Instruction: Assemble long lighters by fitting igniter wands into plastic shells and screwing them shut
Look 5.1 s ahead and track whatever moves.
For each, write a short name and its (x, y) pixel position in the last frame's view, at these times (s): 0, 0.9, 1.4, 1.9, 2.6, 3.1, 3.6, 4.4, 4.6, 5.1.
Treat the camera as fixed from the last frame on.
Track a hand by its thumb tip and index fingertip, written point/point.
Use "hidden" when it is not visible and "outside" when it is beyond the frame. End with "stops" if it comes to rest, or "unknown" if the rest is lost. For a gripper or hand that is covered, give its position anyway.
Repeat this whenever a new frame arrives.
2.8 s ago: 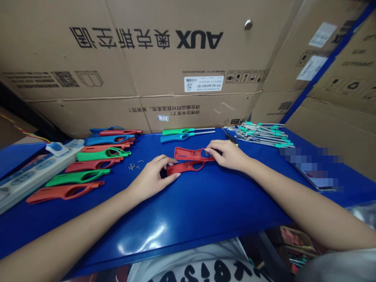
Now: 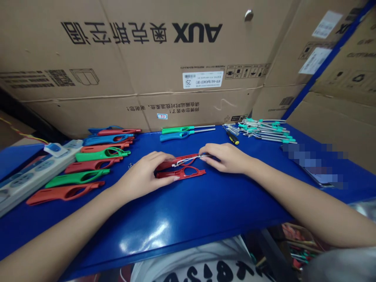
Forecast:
metal igniter wand with teal tip and wires: (204, 156) (203, 163) (203, 163) (203, 162) (205, 167) (206, 171) stops
left hand: (178, 179)/(177, 163) (180, 167)/(179, 162) (180, 172)/(182, 166) (179, 170)/(181, 167) (176, 170)/(181, 168) (178, 173)/(183, 171) (179, 174)/(185, 173) (181, 175)/(186, 172) (181, 175)/(187, 174) (180, 178)/(185, 178)
right hand: (203, 159)/(199, 157) (205, 166)/(201, 165) (204, 167)/(195, 165) (204, 165)/(198, 163) (204, 171)/(198, 171) (204, 176)/(206, 173) (206, 173)/(205, 176) (204, 176)/(209, 177) (198, 173)/(202, 171) (199, 178)/(198, 176)

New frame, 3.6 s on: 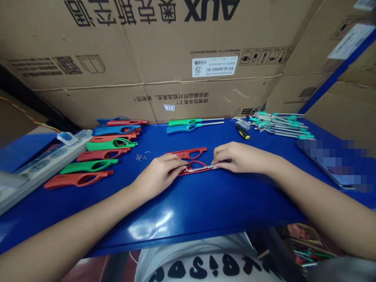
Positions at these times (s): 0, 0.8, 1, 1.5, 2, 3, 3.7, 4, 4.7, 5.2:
left hand: (186, 167)/(192, 166) (187, 168)/(193, 166) (187, 168)/(193, 167) (187, 171)/(192, 172) (184, 174)/(189, 172) (186, 176)/(190, 169) (186, 177)/(196, 174) (187, 178)/(197, 173) (188, 180)/(200, 176) (189, 181)/(199, 176)
right hand: (213, 167)/(213, 170) (211, 171)/(216, 171) (205, 167)/(209, 165) (206, 172)/(205, 170) (206, 173)/(205, 169) (208, 171)/(204, 166) (207, 172)/(204, 169) (207, 173)/(201, 170) (203, 164)/(208, 159) (200, 170)/(202, 166)

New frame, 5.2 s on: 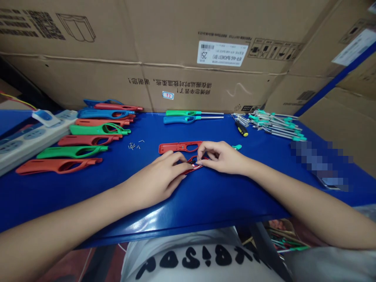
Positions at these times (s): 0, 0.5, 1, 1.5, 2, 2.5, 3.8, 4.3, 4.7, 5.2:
metal igniter wand with teal tip and wires: (213, 157) (214, 159) (214, 160) (216, 162) (216, 163) (216, 165) (218, 165) (220, 161) stops
left hand: (185, 174)/(196, 170) (184, 175)/(194, 171) (183, 175)/(194, 171) (183, 173)/(194, 171) (181, 174)/(192, 173) (180, 174)/(195, 173) (183, 173)/(193, 166) (183, 172)/(193, 167) (182, 172)/(194, 166) (179, 171)/(190, 163)
right hand: (198, 163)/(200, 160) (203, 158)/(199, 146) (207, 164)/(205, 162) (216, 163)/(219, 165) (212, 167)/(208, 170) (204, 170)/(200, 169) (205, 171)/(207, 169) (249, 121)/(248, 118) (243, 124)/(244, 120) (228, 124)/(232, 121)

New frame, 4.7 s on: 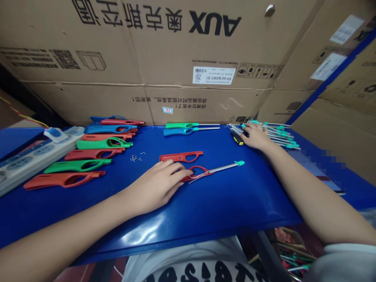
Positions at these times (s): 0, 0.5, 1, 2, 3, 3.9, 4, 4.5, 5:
metal igniter wand with teal tip and wires: (218, 169) (217, 170) (217, 169) (213, 169) hidden (210, 169) stops
small teal plastic trigger: hidden (223, 132) (213, 153) (195, 171) (191, 174) stops
right hand: (239, 134)/(239, 130) (223, 134)/(227, 131) (215, 156)/(220, 155) (202, 172)/(202, 173) (200, 176)/(199, 177) (200, 177)/(197, 175) (202, 179)/(200, 174) (204, 176)/(204, 175) (205, 176)/(202, 177)

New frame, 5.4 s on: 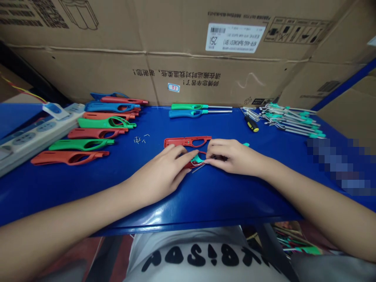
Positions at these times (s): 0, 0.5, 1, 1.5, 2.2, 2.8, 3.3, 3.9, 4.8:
left hand: (190, 166)/(200, 153) (190, 168)/(193, 160) (190, 169)/(196, 158) (189, 169)/(198, 157) (189, 169)/(200, 163) (191, 165)/(194, 163) (187, 167)/(195, 161) (189, 169)/(199, 167) (190, 169)/(198, 167)
right hand: (207, 162)/(209, 163) (209, 159)/(204, 160) (211, 160)/(205, 162) (211, 163)/(208, 166) (217, 154)/(210, 153) (213, 162)/(210, 162) (213, 164)/(211, 164) (215, 161)/(210, 162) (213, 160)/(208, 161)

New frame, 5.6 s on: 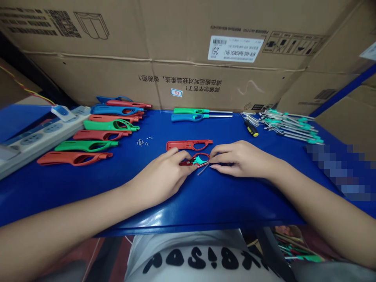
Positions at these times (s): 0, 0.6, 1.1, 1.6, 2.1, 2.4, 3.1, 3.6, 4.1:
metal igniter wand with teal tip and wires: (220, 159) (225, 153) (227, 158) (229, 159) stops
clear lighter fuel tank: hidden hidden hidden hidden (200, 145) (195, 155) (191, 158) stops
left hand: (190, 171)/(199, 170) (190, 171)/(200, 169) (190, 169)/(197, 169) (191, 166)/(196, 163) (201, 160)/(206, 148) (199, 155)/(198, 155) (199, 158)/(196, 159) (199, 161)/(197, 158) (199, 165)/(197, 161)
right hand: (215, 167)/(209, 166) (220, 151)/(211, 146) (259, 120)/(258, 120) (262, 122)/(263, 123) (207, 156)/(210, 154) (201, 174)/(200, 169) (204, 165)/(205, 165) (207, 157)/(207, 161) (207, 159)/(207, 162)

